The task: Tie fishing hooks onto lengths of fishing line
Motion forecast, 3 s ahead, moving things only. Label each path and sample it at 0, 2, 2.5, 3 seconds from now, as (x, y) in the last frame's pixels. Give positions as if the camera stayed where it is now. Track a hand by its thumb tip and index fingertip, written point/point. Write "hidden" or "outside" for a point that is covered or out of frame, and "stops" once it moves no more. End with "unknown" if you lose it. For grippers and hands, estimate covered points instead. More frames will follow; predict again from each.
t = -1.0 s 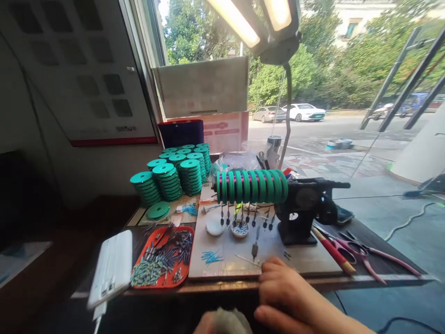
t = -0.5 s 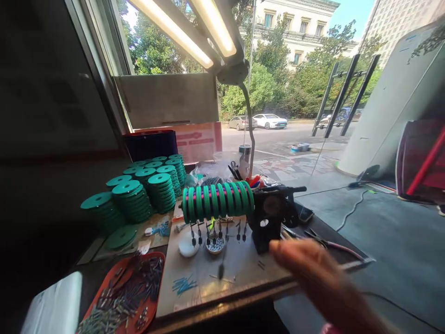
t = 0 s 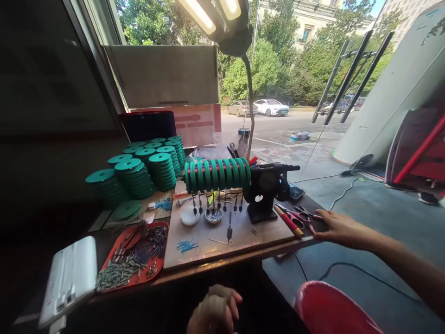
pink-handled pliers: (311, 216) (324, 213) (313, 215) (313, 215)
red stick with tan ends: (288, 221) (288, 221) (281, 213) (229, 271)
right hand: (317, 224)/(317, 212) (321, 227)/(317, 219) (281, 215)/(282, 217) (240, 270)/(229, 268)

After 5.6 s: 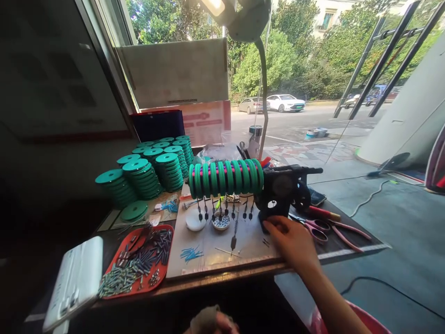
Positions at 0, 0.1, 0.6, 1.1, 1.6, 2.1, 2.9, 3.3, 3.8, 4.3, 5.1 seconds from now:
thin pink fishing line: hidden hidden (287, 235) (283, 245) (283, 250) (285, 249) (278, 293) (281, 309) (284, 316) (284, 318) outside
right hand: (268, 221)/(267, 223) (270, 220)/(268, 223) (293, 260)/(292, 261) (285, 275)/(292, 287) (281, 275)/(289, 286) (286, 277)/(299, 295) (284, 310)/(276, 307) (289, 316)/(289, 329) (302, 321)/(303, 333) (303, 322)/outside outside

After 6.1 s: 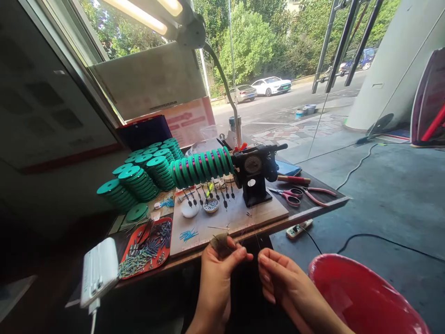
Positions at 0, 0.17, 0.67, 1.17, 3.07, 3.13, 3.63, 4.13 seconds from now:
red stick with tan ends: (293, 180) (293, 180) (293, 180) (293, 180) (297, 180) (294, 181) (223, 251) (211, 234)
right hand: (258, 254)/(262, 267) (258, 254)/(262, 267) (257, 254)/(262, 267) (259, 257)/(260, 265) (298, 181)/(299, 180) (294, 184)/(294, 179) (247, 250)/(224, 243) (205, 239)/(211, 248)

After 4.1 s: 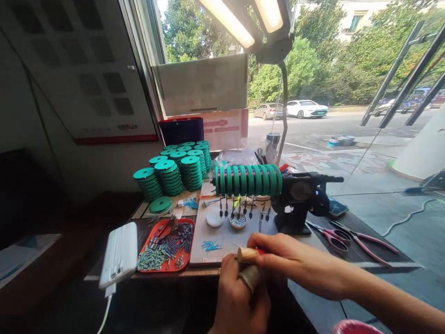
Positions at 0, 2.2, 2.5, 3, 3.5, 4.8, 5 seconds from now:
pink-handled scissors: (331, 236) (332, 232) (337, 237) (343, 238) (296, 300) (271, 285) (272, 287)
red stick with tan ends: (257, 254) (326, 243) stops
thin metal needle: hidden hidden hidden hidden hidden (239, 309) (244, 318)
left hand: (261, 282)/(271, 268) (249, 301)/(246, 303) (241, 308)/(238, 308) (233, 312)/(234, 309) (243, 312)/(244, 310) (250, 307)/(256, 314) (250, 310)/(256, 319)
right hand: (252, 259)/(255, 271) (333, 231)/(341, 244) (339, 238)/(348, 255) (346, 242)/(357, 256) (282, 323)/(272, 302) (250, 300)/(259, 281) (249, 305)/(259, 286)

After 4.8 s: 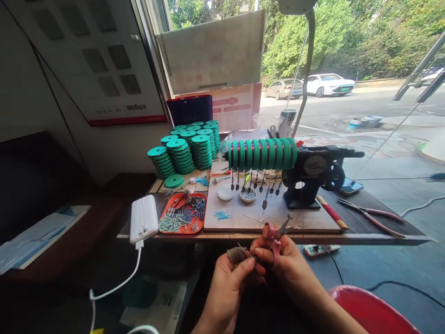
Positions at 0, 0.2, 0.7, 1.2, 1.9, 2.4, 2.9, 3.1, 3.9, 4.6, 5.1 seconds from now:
pink-handled scissors: (276, 243) (276, 244) (276, 245) (277, 245) (279, 244) (279, 240) (283, 235) (284, 235) (283, 233) (292, 244) (284, 247)
thin metal needle: (247, 257) (251, 263) (254, 269) (255, 271) (256, 270) (257, 267) (257, 262) (257, 260) (256, 252) (257, 249) (258, 255)
left hand: (257, 256)/(262, 261) (257, 258)/(262, 264) (255, 259)/(259, 263) (256, 259)/(258, 260) (257, 259)/(259, 257) (259, 256)/(261, 261) (255, 253)/(260, 248) (256, 251)/(261, 248) (261, 245)/(264, 253) (257, 249)/(258, 252) (259, 257)/(263, 257)
right hand: (257, 250)/(265, 238) (256, 253)/(265, 242) (258, 256)/(265, 244) (259, 260)/(265, 245) (261, 260)/(268, 245) (258, 248)/(266, 240) (263, 244)/(270, 233) (264, 242)/(270, 233) (263, 241)/(272, 232) (268, 247)/(272, 237) (263, 252)/(268, 243)

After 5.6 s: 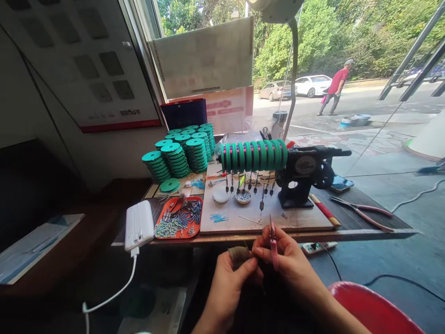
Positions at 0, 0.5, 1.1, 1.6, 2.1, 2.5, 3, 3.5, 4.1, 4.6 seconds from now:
pink-handled scissors: (273, 244) (287, 273) (277, 269) (280, 272) (279, 274) (276, 267) (273, 259) (274, 260) (273, 260) (267, 244)
thin metal needle: (254, 264) (251, 260) (250, 266) (250, 267) (250, 267) (247, 261) (244, 254) (245, 257) (244, 254) (239, 241)
left hand: (260, 257)/(261, 262) (252, 258)/(252, 260) (252, 256)/(252, 260) (253, 257)/(252, 261) (252, 257)/(251, 260) (249, 251)/(248, 254) (247, 245)/(246, 248) (248, 245)/(248, 249) (246, 245)/(246, 247) (242, 233)/(241, 237)
right hand: (255, 250)/(263, 242) (277, 281)/(278, 265) (287, 274)/(287, 279) (284, 282)/(293, 290) (283, 298)/(299, 300) (281, 288)/(299, 291) (278, 278)/(291, 279) (276, 276)/(289, 281) (275, 273)/(288, 278) (266, 256)/(281, 264)

